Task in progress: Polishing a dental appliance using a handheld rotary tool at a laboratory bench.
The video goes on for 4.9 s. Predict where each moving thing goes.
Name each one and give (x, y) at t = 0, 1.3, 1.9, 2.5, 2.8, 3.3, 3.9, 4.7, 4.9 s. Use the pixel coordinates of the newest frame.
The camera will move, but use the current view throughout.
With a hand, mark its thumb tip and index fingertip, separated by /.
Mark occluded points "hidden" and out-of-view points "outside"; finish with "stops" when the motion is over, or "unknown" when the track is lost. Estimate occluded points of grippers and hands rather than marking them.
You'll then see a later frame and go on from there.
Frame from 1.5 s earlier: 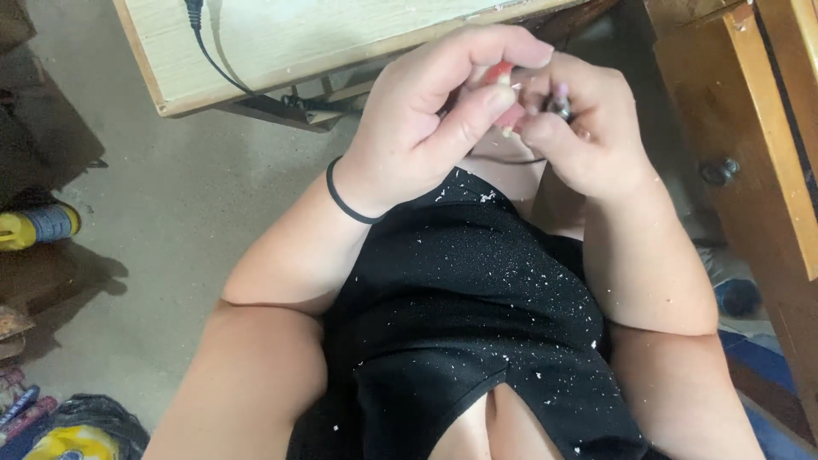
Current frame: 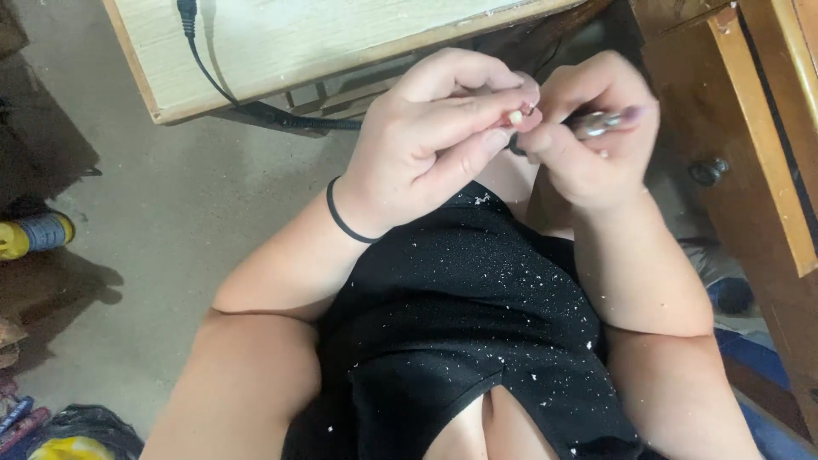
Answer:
pink partial denture: (524, 115) (554, 160) (550, 158) (551, 165) (552, 163) (548, 157) (518, 133) (499, 131) (504, 129)
grey corded rotary handpiece: (575, 129) (557, 148) (552, 147) (558, 155) (560, 154) (555, 149) (578, 129) (585, 145) (578, 150)
pink grinding stone bit: (631, 115) (565, 172) (551, 175) (571, 173) (575, 164) (560, 172) (614, 122) (622, 141) (603, 154)
left hand: (505, 125)/(527, 98) (541, 158)/(561, 130) (530, 157)/(553, 133) (536, 161)/(555, 138) (537, 161)/(554, 136) (526, 151)/(553, 132) (500, 129)/(515, 108) (487, 128)/(502, 91) (494, 128)/(511, 96)
right hand: (525, 129)/(553, 119) (537, 147)/(522, 145) (544, 138)/(529, 151) (536, 144)/(531, 165) (529, 153)/(531, 162) (533, 141)/(522, 140) (543, 115)/(530, 119) (522, 130)/(515, 129) (528, 122)/(517, 126)

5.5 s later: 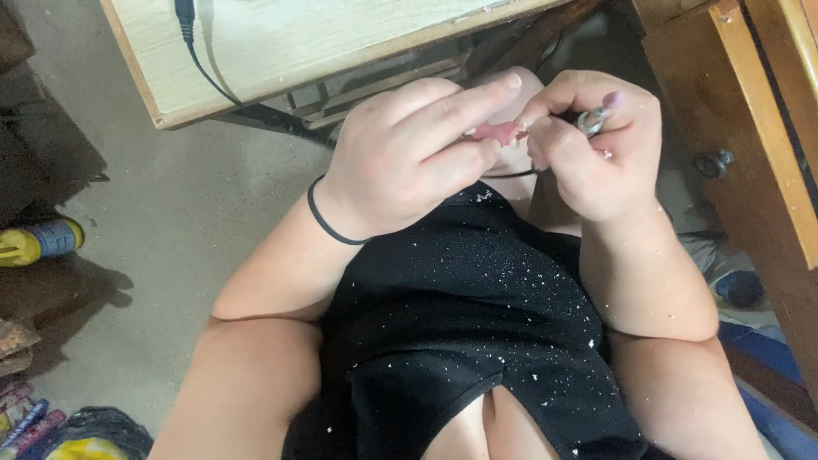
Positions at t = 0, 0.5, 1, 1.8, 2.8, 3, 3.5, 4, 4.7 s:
pink partial denture: (498, 132) (499, 132) (503, 122) (493, 120) (498, 137) (500, 132) (505, 129) (479, 132) (478, 120)
grey corded rotary handpiece: (578, 128) (572, 136) (546, 134) (528, 134) (578, 136) (582, 130) (565, 129) (571, 132) (568, 142)
pink grinding stone bit: (613, 100) (619, 73) (525, 115) (505, 120) (590, 108) (607, 99) (687, 36) (601, 103) (601, 111)
left hand: (475, 132)/(504, 89) (491, 133)/(503, 91) (484, 136)/(472, 150) (474, 135)/(467, 164) (482, 141)/(467, 152) (472, 141)/(484, 142) (513, 131)/(484, 160) (502, 156)/(496, 121) (491, 154)/(497, 75)
right hand: (541, 122)/(519, 130) (534, 106)/(517, 121) (499, 138)/(546, 150) (499, 138)/(536, 152) (502, 141)/(504, 132) (510, 119)/(510, 126) (575, 52)/(579, 83) (507, 128)/(520, 142) (523, 143)/(512, 130)

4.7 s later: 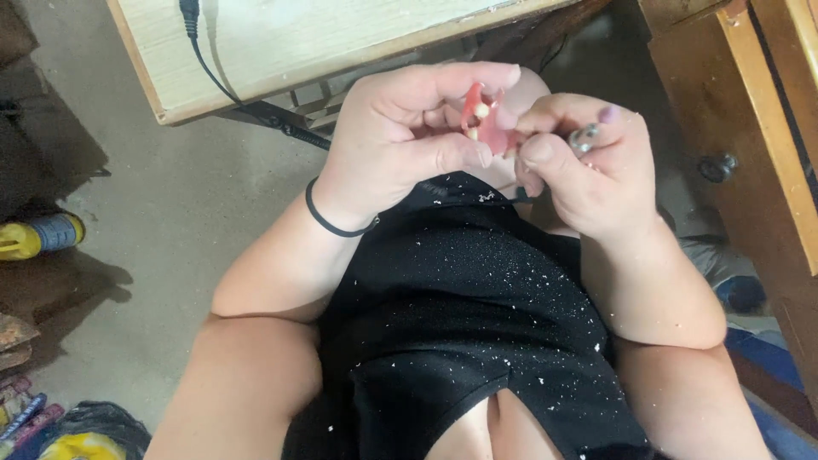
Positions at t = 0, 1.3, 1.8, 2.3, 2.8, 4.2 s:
pink partial denture: (484, 121) (485, 130) (485, 127) (482, 125) (489, 142) (493, 144)
grey corded rotary handpiece: (575, 144) (524, 139) (523, 137) (521, 134) (554, 135) (530, 156)
pink grinding stone bit: (608, 114) (505, 129) (505, 125) (505, 120) (544, 121) (507, 152)
left hand: (497, 155)/(505, 76) (502, 168)/(505, 99) (501, 164)/(505, 99) (498, 162)/(503, 95) (492, 172)/(513, 106) (499, 140)/(516, 108)
right hand: (529, 146)/(518, 132) (500, 146)/(525, 166) (500, 145)/(523, 170) (496, 142)/(513, 163) (536, 144)/(536, 159) (502, 183)/(533, 163)

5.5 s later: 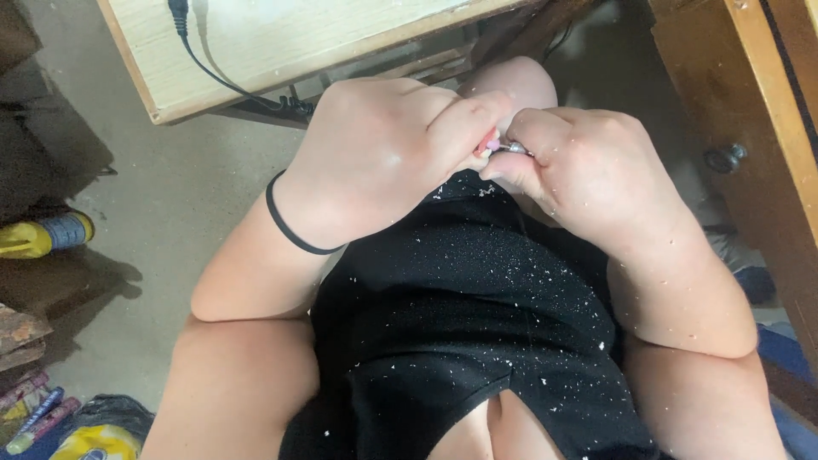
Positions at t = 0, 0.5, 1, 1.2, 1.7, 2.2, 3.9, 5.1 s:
pink partial denture: (486, 144) (484, 146) (489, 121) (498, 134) (510, 152) outside outside outside
grey corded rotary handpiece: (519, 148) (516, 147) (582, 134) (575, 152) (586, 161) (588, 148) (461, 134) (539, 70)
pink grinding stone bit: (493, 144) (489, 147) (568, 123) (577, 139) (608, 152) (619, 31) hidden hidden
left hand: (471, 126)/(472, 134) (475, 140)/(486, 124) (461, 134)/(515, 65) (490, 134)/(526, 64) (486, 126)/(484, 147) outside (398, 78)/(451, 86) unknown
right hand: (488, 169)/(535, 159) (483, 169)/(541, 156) (515, 140)/(551, 120) (500, 159)/(501, 111) (502, 159)/(510, 140) (577, 65)/(562, 108) (451, 190)/(444, 145) (513, 120)/(532, 118)

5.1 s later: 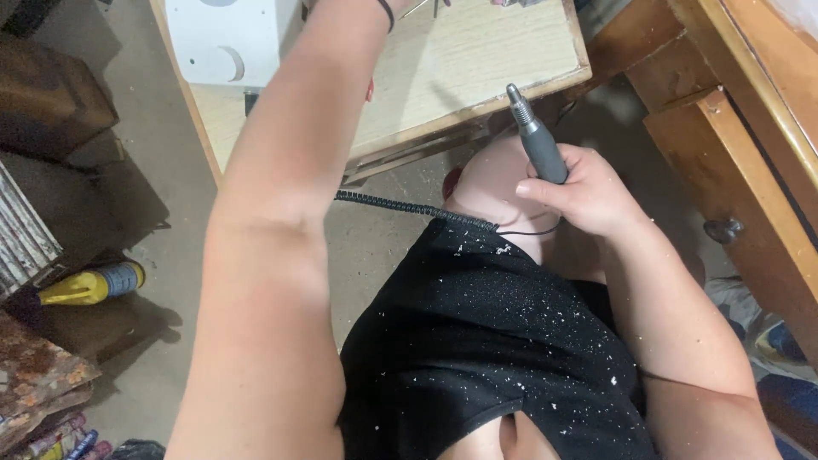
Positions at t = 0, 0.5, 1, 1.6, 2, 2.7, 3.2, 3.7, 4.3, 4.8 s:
pink partial denture: (369, 91) (369, 91) (369, 91) (369, 91) (369, 91) (369, 91) (369, 91) (369, 91) (438, 145) (491, 178)
grey corded rotary handpiece: (539, 144) (538, 145) (552, 142) (502, 138) (477, 160) (479, 165) (504, 152) (521, 162) (529, 158) (543, 193)
thin metal bur bit: hidden hidden hidden (463, 158) (413, 115) (430, 124) (479, 78) (527, 93) (520, 114) (584, 142)
right hand: (519, 186)/(537, 184) (517, 184)/(535, 184) (526, 173)/(542, 181) (464, 176)/(476, 170) (447, 187)/(452, 170) (460, 188)/(478, 166) (521, 125)/(482, 163) (503, 161)/(504, 174) (481, 172)/(479, 127) (493, 193)/(502, 197)

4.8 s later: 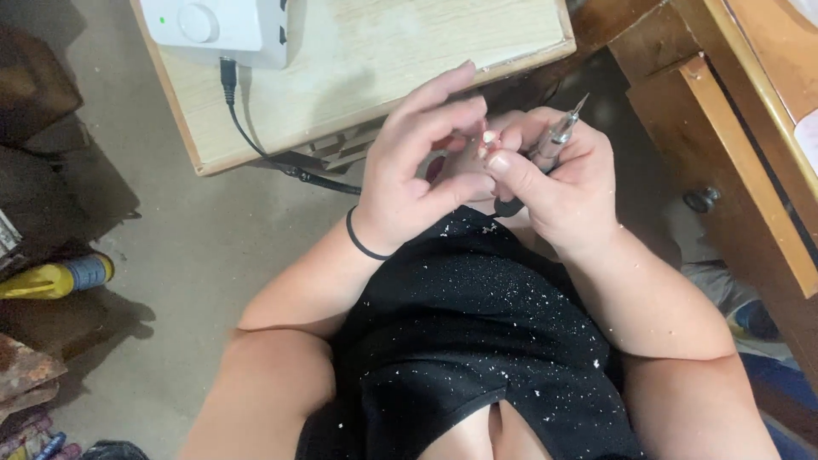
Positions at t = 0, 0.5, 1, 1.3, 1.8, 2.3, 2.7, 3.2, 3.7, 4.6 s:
pink partial denture: (488, 141) (474, 152) (484, 182) (485, 187) (485, 188) stops
grey corded rotary handpiece: (541, 156) (537, 159) (525, 184) (525, 187) (523, 188) stops
thin metal bur bit: (583, 101) (538, 148) (504, 186) (504, 190) hidden hidden hidden hidden hidden hidden
left hand: (492, 178)/(480, 109) (482, 180)/(483, 137) (488, 205)/(496, 164) (488, 207)/(498, 168) (483, 210)/(499, 170) (483, 206)/(500, 173) (484, 205)/(500, 170) (485, 208)/(499, 169) (482, 206)/(498, 170) (488, 213)/(504, 179)
right hand: (490, 156)/(498, 162) (507, 169)/(499, 144) (485, 205)/(533, 197) (487, 205)/(530, 199) (489, 209)/(519, 200) (487, 203)/(497, 203) (494, 209)/(507, 202) (495, 210)/(507, 203) (495, 210)/(500, 203) (486, 206)/(501, 211)

